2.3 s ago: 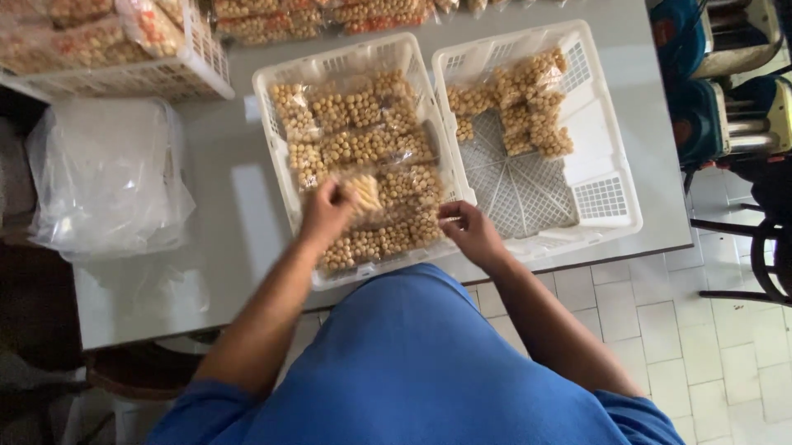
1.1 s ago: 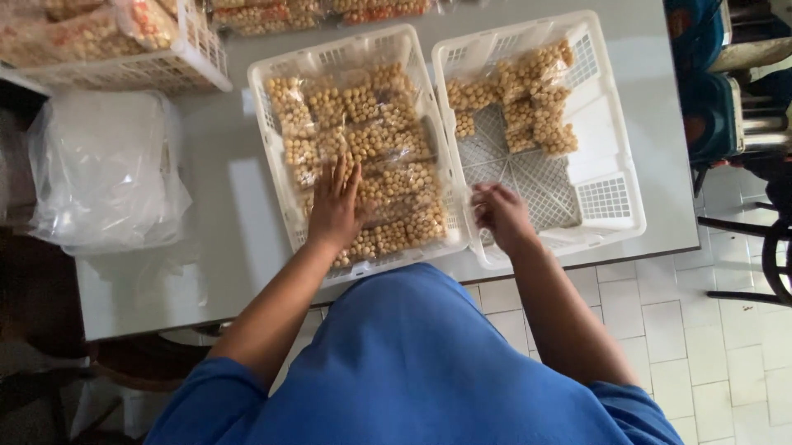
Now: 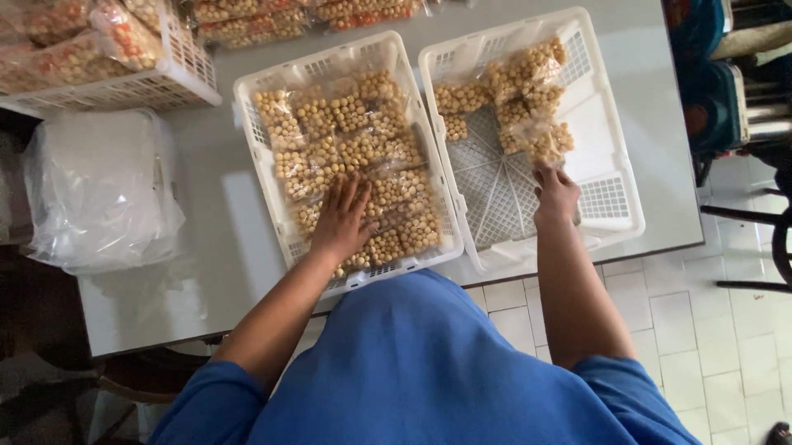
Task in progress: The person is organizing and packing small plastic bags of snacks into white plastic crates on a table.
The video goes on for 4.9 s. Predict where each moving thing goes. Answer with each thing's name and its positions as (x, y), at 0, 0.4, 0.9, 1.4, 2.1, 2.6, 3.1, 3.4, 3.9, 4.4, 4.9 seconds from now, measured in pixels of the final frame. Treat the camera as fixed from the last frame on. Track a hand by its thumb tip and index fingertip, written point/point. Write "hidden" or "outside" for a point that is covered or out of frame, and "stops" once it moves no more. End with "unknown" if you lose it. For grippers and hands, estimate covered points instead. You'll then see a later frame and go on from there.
small clear bag of round snacks: (544, 143) (431, 195) (352, 237) (356, 256) (354, 271) (359, 268) (355, 268) (353, 270) (356, 259) (362, 256) (358, 250)
left hand: (379, 224)/(370, 184) (413, 224)/(411, 195) (379, 247)/(364, 264) (373, 257)/(369, 258) (372, 270)/(365, 280) (372, 272)/(369, 280) (366, 271)/(366, 276) (364, 268)/(361, 274) (361, 261)/(358, 272) (383, 268)/(370, 276) (369, 261)/(366, 260)
right hand: (540, 160)/(542, 163) (448, 215)/(446, 206) (387, 241)/(393, 228) (378, 260)/(386, 255) (367, 266)/(380, 270) (379, 260)/(384, 268) (366, 264)/(379, 273) (350, 270)/(368, 276) (367, 264)/(381, 268) (376, 253)/(390, 261) (360, 264)/(377, 266)

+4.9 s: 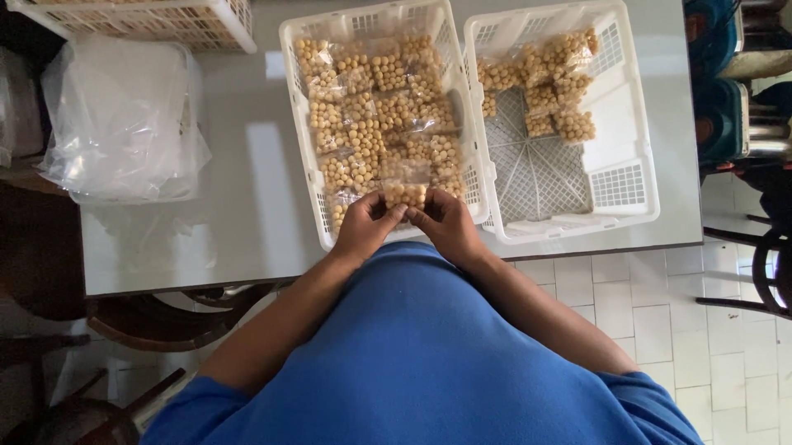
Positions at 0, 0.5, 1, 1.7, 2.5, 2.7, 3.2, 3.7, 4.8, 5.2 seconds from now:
small clear bag of round snacks: (405, 188) (409, 184) (404, 181) (390, 174) (383, 81) stops
small clear bag of round snacks: (541, 99) (541, 99) (541, 99) (541, 99) (541, 99) (541, 99) (542, 97) (543, 97) (424, 159) (382, 185)
left hand: (410, 204)/(405, 205) (417, 209)/(408, 201) (411, 195)/(403, 199) (396, 181)/(386, 193) (408, 120)/(406, 84) (404, 129)/(401, 94) (413, 173)/(408, 136) (402, 211)/(397, 184) (420, 186)/(417, 179) (373, 194)/(371, 193)
right hand: (398, 209)/(413, 214) (412, 198)/(421, 206) (408, 195)/(415, 199) (403, 197)/(409, 180) (501, 144)/(496, 139) (525, 136)/(524, 131) (529, 121)/(526, 106) (527, 133)/(525, 116) (427, 179)/(433, 180) (388, 196)/(399, 207)

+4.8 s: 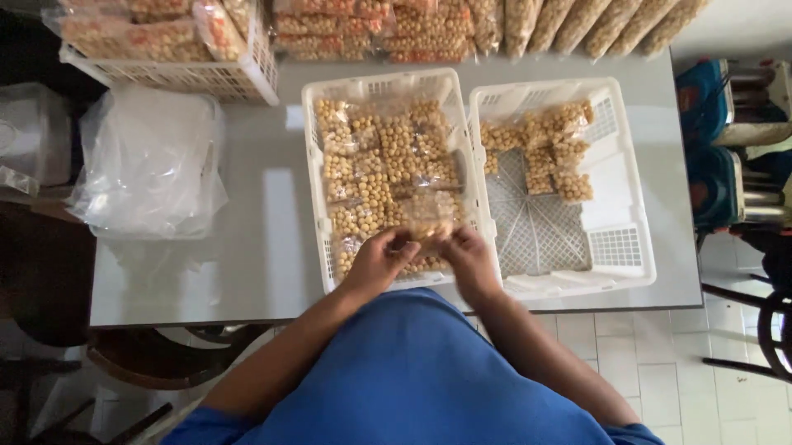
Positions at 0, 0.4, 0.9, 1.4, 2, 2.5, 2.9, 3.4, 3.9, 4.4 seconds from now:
small clear bag of round snacks: (428, 219) (385, 240) (391, 246) (385, 246) (387, 246) (382, 237) (390, 228) (392, 230) (390, 241) (374, 248)
left hand: (423, 243)/(420, 235) (378, 247)/(377, 245) (397, 258)/(392, 239) (382, 251)/(379, 237) (386, 248)/(381, 252) (390, 252)/(384, 249) (391, 242)/(387, 240) (387, 236)/(400, 241) (392, 255)/(387, 254) (382, 264)/(374, 263)
right hand: (429, 237)/(435, 239) (392, 250)/(402, 260) (384, 249)/(387, 245) (390, 253)/(392, 247) (394, 250)/(397, 248) (388, 249)/(396, 244) (390, 244)/(404, 247) (390, 253)/(407, 256) (377, 255)/(405, 275) (377, 260)/(388, 267)

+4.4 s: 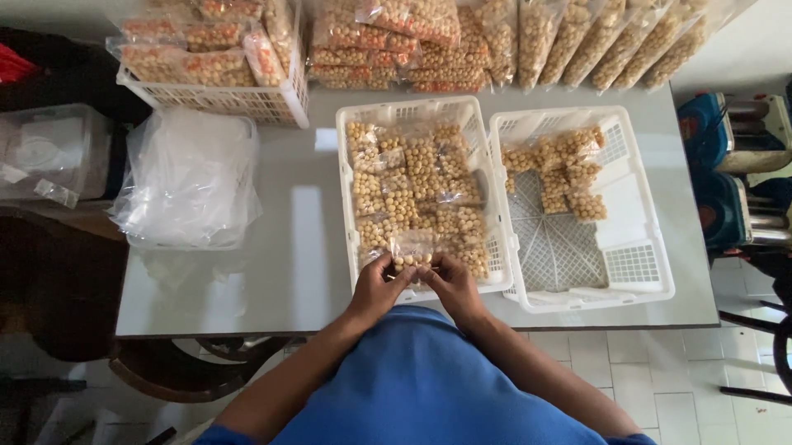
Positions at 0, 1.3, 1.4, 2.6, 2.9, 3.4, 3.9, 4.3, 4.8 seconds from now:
small clear bag of round snacks: (412, 252) (423, 255) (439, 246) (357, 141) stops
small clear bag of round snacks: (549, 155) (549, 155) (549, 155) (549, 155) (549, 155) (549, 155) (495, 209) (462, 224) (438, 232)
left hand: (417, 269)/(408, 270) (430, 272)/(428, 266) (434, 262)/(423, 253) (366, 147)/(353, 124) (391, 177)/(374, 153) (425, 221)/(417, 193) (503, 233)/(495, 222) (472, 230)/(460, 248) (434, 250)/(428, 249)
right hand: (412, 265)/(421, 273) (412, 260)/(429, 278) (431, 248)/(438, 264) (536, 212)/(530, 209) (541, 200)/(537, 192) (544, 171)/(542, 156) (509, 220)/(509, 211) (474, 231)/(475, 231) (447, 243)/(459, 259)

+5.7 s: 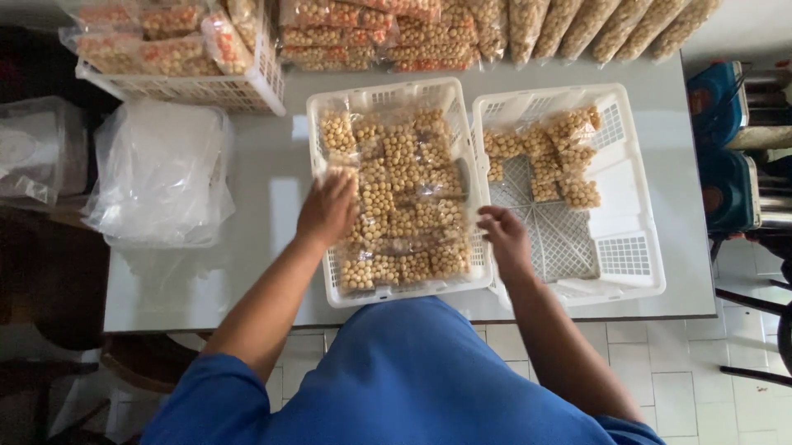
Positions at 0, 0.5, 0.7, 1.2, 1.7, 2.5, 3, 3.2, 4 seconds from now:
small clear bag of round snacks: (509, 145) (509, 145) (509, 145) (497, 148) (490, 183) (383, 244) (393, 246) (389, 240) (389, 208)
left hand: (359, 205)/(356, 177) (359, 216)/(353, 183) (362, 217)/(354, 184) (363, 215)/(354, 186) (373, 220)/(370, 192) (383, 250)/(381, 252) (403, 259)/(397, 260) (400, 253)/(392, 254) (376, 212)/(374, 208)
right hand: (483, 214)/(482, 207) (499, 186)/(497, 176) (482, 175)/(479, 162) (484, 159)/(488, 144) (483, 184)/(493, 176) (384, 259)/(393, 256) (393, 249)/(402, 249) (387, 252)/(401, 251) (420, 235)/(420, 224)

